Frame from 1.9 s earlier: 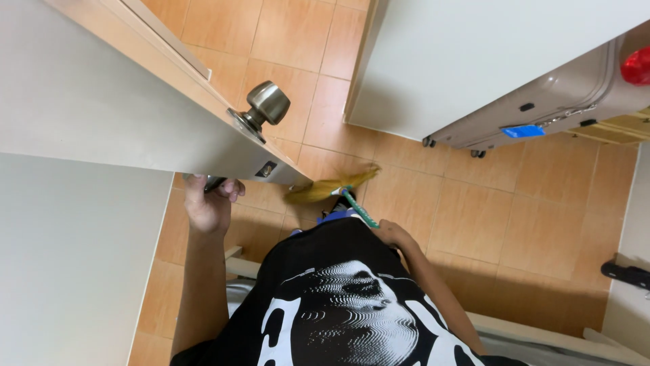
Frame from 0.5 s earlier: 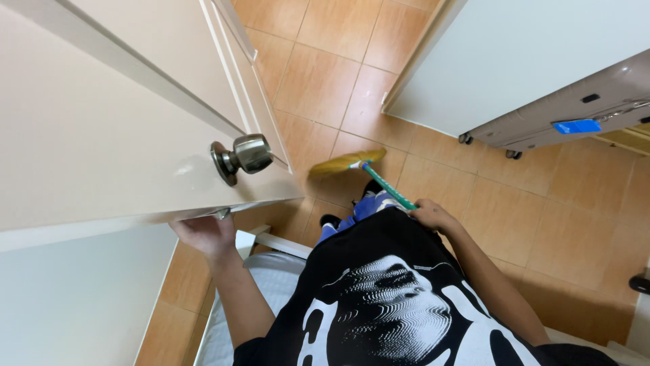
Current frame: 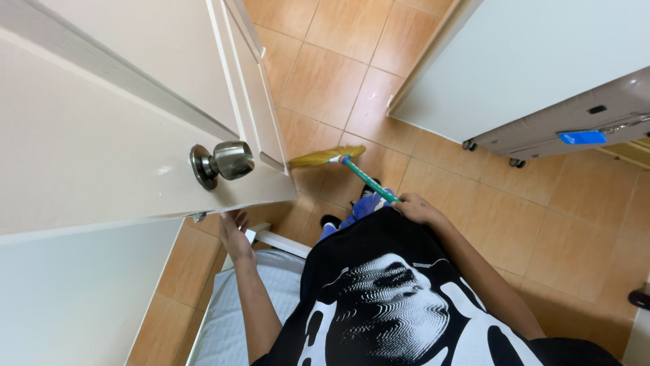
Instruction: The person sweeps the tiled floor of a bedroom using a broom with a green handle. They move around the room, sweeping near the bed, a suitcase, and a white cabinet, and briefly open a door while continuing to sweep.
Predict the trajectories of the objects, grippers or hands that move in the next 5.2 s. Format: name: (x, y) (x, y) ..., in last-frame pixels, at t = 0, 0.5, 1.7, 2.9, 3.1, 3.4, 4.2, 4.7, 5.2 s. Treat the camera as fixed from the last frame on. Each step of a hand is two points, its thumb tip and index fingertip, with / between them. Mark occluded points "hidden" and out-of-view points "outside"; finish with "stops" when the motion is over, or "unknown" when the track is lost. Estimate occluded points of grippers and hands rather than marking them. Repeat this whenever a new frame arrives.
grass broom with green handle: (348, 163) (351, 157) (347, 127) (374, 50) (377, 29) (378, 36) (385, 55) (366, 10) (309, 16)
white paneled door with metal knob: (152, 107) (165, 102) (228, 99) stops
left hand: (223, 213)/(233, 205) (257, 216)/(242, 215) (337, 185)/(331, 185) (350, 172)/(343, 177) (351, 168)/(343, 172) (352, 151)/(345, 155) (345, 139)/(339, 141) (350, 106)/(345, 106) (349, 65)/(345, 68)
right hand: (393, 204)/(399, 209) (390, 194)/(397, 198) (392, 162)/(396, 165) (397, 87)/(397, 89) (401, 82)/(403, 83) (418, 89)/(418, 90) (408, 90)/(407, 92) (407, 68)/(404, 70) (360, 53)/(361, 55)

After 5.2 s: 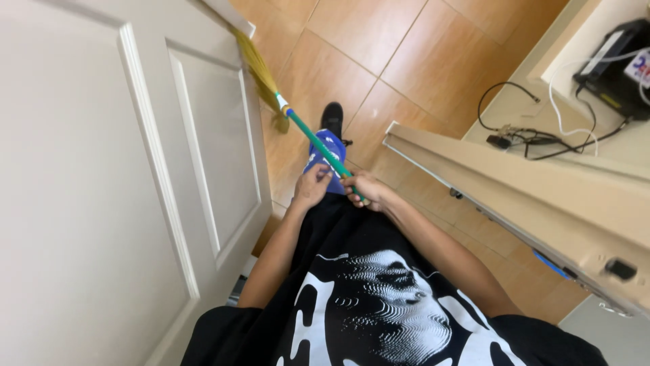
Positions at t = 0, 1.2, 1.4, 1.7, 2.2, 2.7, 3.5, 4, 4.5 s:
grass broom with green handle: (291, 115) (348, 30) (364, 39) (398, 29) (392, 74) (400, 75) (387, 104) (395, 82) (403, 53)
left hand: (331, 173)/(327, 168) (330, 112)/(327, 111) (333, 113)/(330, 111) (334, 112)/(332, 110) (344, 115)/(344, 112) (353, 123)/(350, 120) (345, 130)/(343, 127) (329, 135)/(327, 132) (326, 136)/(324, 133)
right hand: (342, 182)/(344, 181) (361, 95)/(359, 98) (371, 106)/(372, 110) (383, 122)/(391, 124) (408, 173)/(410, 163) (404, 136)/(408, 128) (413, 176)/(409, 167) (404, 137)/(405, 133) (396, 147)/(404, 138)

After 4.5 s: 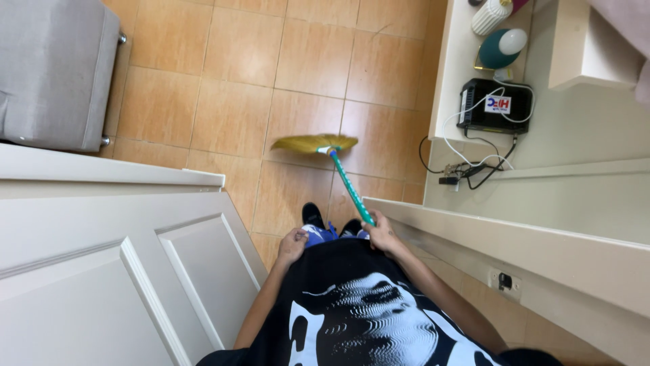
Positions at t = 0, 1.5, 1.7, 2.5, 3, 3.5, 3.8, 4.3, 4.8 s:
grass broom with green handle: (334, 157) (311, 156) (283, 159) (281, 121) (272, 86) (229, 140) (267, 127) (296, 79) (215, 63)
left hand: (308, 236)/(306, 234) (312, 226)/(308, 223) (305, 220)/(301, 218) (269, 197)/(268, 196) (266, 192)/(265, 191) (264, 187)/(264, 187) (265, 188)/(264, 188) (274, 180)/(272, 181) (269, 155)/(268, 156)
right hand: (363, 223)/(367, 212) (366, 225)/(363, 218) (350, 214)/(346, 213) (305, 156)/(305, 156) (302, 147)/(303, 147) (274, 173)/(275, 176) (294, 158)/(297, 162) (319, 128)/(322, 129) (265, 111)/(264, 112)

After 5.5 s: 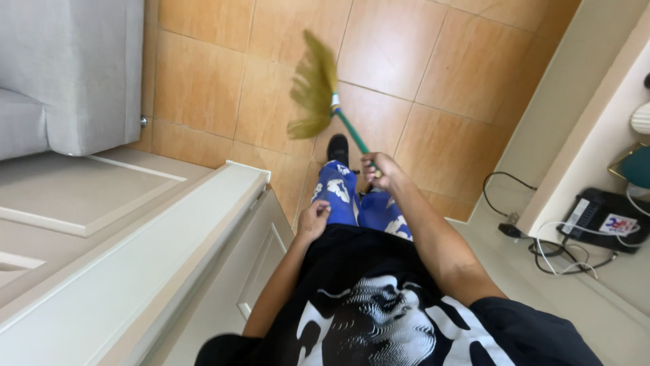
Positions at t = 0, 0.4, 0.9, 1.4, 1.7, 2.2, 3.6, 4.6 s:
grass broom with green handle: (338, 112) (411, 113) (411, 174) (421, 169) (443, 139) (462, 167) (477, 140) (382, 68)
left hand: (329, 206)/(327, 202) (341, 183)/(340, 180) (354, 182)/(352, 178) (355, 184)/(352, 180) (344, 188)/(342, 183) (353, 185)/(351, 180) (348, 186)/(345, 182) (310, 159)/(307, 155)
right hand: (364, 155)/(367, 157) (415, 183)/(417, 185) (435, 270)/(436, 271) (434, 221)/(434, 229) (439, 197)/(438, 203) (449, 261)/(455, 255) (447, 224)/(452, 223) (398, 153)/(392, 154)

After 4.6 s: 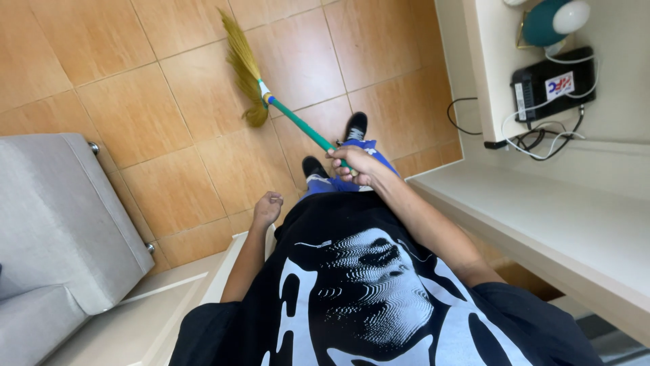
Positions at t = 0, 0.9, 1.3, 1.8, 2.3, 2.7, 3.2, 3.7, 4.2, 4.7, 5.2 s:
grass broom with green handle: (272, 101) (367, 69) (339, 29) (292, 9) (376, 39) (379, 20) outside outside outside outside outside
left hand: (282, 198)/(279, 196) (295, 156)/(292, 155) (303, 150)/(299, 149) (302, 155)/(297, 154) (306, 148)/(301, 149) (308, 133)/(302, 134) (286, 76)/(282, 76) outside outside outside outside
right hand: (331, 152)/(328, 156) (385, 109)/(389, 114) (383, 84)/(382, 88) (336, 44)/(335, 51) (379, 72)/(382, 73) (398, 55)/(406, 58) outside outside outside outside outside

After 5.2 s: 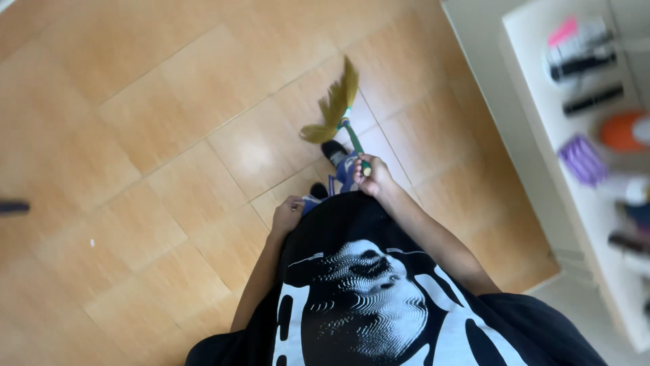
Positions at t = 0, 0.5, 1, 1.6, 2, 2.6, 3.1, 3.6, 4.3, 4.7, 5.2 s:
grass broom with green handle: (347, 125) (442, 217) (453, 216) (488, 189) (524, 260) (514, 197) (493, 151) (511, 222) (514, 207) (474, 242) (515, 274)
left hand: (304, 203)/(301, 200) (302, 218)/(300, 213) (340, 239)/(339, 231) (330, 268)/(326, 262) (366, 254)/(361, 245) (428, 220)/(426, 210) (440, 150)/(439, 146) (454, 155)/(452, 151) (433, 145)/(431, 139) (431, 167)/(427, 161) (405, 179)/(402, 173)
right hand: (361, 154)/(360, 158) (429, 238)/(428, 240) (429, 299)/(421, 289) (470, 209)/(469, 211) (483, 277)/(480, 276) (460, 247)/(457, 241) (456, 164)/(454, 167) (471, 234)/(468, 234) (462, 258)/(461, 258) (445, 257)/(441, 258) (453, 288)/(450, 287)

